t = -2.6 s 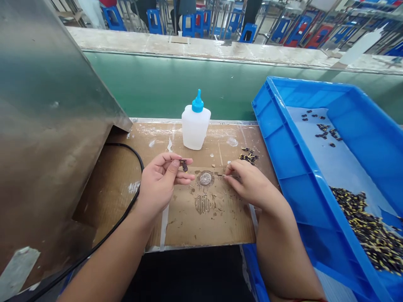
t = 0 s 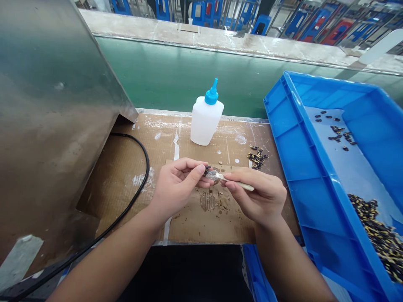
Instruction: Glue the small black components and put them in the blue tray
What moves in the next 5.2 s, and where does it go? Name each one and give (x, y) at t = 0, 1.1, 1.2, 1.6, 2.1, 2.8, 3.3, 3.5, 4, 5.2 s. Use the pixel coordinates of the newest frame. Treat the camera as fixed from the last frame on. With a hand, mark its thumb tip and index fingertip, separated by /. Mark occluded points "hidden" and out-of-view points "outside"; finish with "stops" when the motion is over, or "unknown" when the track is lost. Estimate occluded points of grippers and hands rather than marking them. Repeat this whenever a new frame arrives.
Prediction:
small cream-handled brush: (234, 182) (235, 177) (232, 178) (231, 178) (237, 183) (235, 182) (255, 162) (235, 171) (231, 182) hidden
small black component: (206, 171) (204, 168) (203, 168) (203, 168) (207, 172) (207, 172) (203, 168) (199, 165) (204, 167) (210, 171)
left hand: (208, 164)/(208, 168) (205, 163)/(206, 165) (204, 162)/(206, 164) (204, 162)/(206, 165) (209, 164)/(208, 168) (210, 165)/(208, 169) (204, 160)/(204, 164) (200, 158)/(200, 160) (204, 162)/(205, 165) (206, 175)/(213, 171)
right hand: (226, 183)/(223, 178) (231, 177)/(228, 179) (229, 178)/(226, 180) (229, 177)/(226, 179) (229, 185)/(228, 179) (227, 184)/(225, 178) (245, 163)/(242, 166) (231, 172)/(227, 169) (213, 183)/(221, 176) (216, 177)/(212, 174)

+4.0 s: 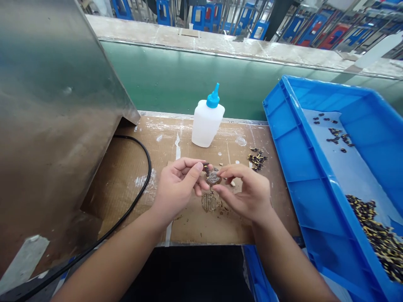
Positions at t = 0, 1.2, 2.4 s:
small black component: (206, 169) (212, 172) (212, 174)
left hand: (206, 163)/(206, 166) (207, 176)/(215, 172) (208, 176)/(214, 175)
right hand: (215, 184)/(223, 177) (218, 178)/(214, 175) (216, 183)/(214, 184)

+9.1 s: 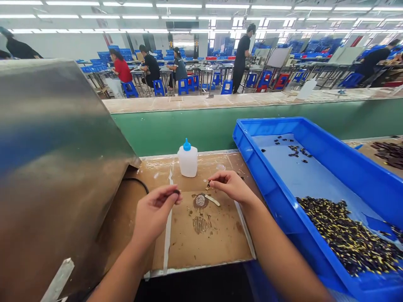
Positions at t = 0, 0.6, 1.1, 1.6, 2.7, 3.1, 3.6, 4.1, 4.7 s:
small black cap component: (178, 192) (178, 185) (179, 186) (185, 189) (181, 192) (183, 192) (184, 193) (184, 194) (187, 190)
small black and yellow component: (208, 185) (199, 198) (199, 197) (196, 190) (188, 193) (187, 193) (187, 194) (187, 195) (190, 191)
left hand: (179, 194)/(177, 188) (179, 186)/(179, 183) (180, 188)/(179, 183) (186, 191)/(185, 191) (181, 192)/(179, 193) (184, 193)/(181, 194) (185, 194)/(182, 195) (185, 195)/(183, 195) (188, 195)/(187, 190)
right hand: (208, 184)/(207, 183) (203, 196)/(200, 197) (201, 196)/(199, 196) (197, 189)/(198, 188) (192, 198)/(187, 195) (191, 198)/(185, 196) (192, 198)/(186, 197) (192, 198)/(186, 197) (194, 195)/(190, 192)

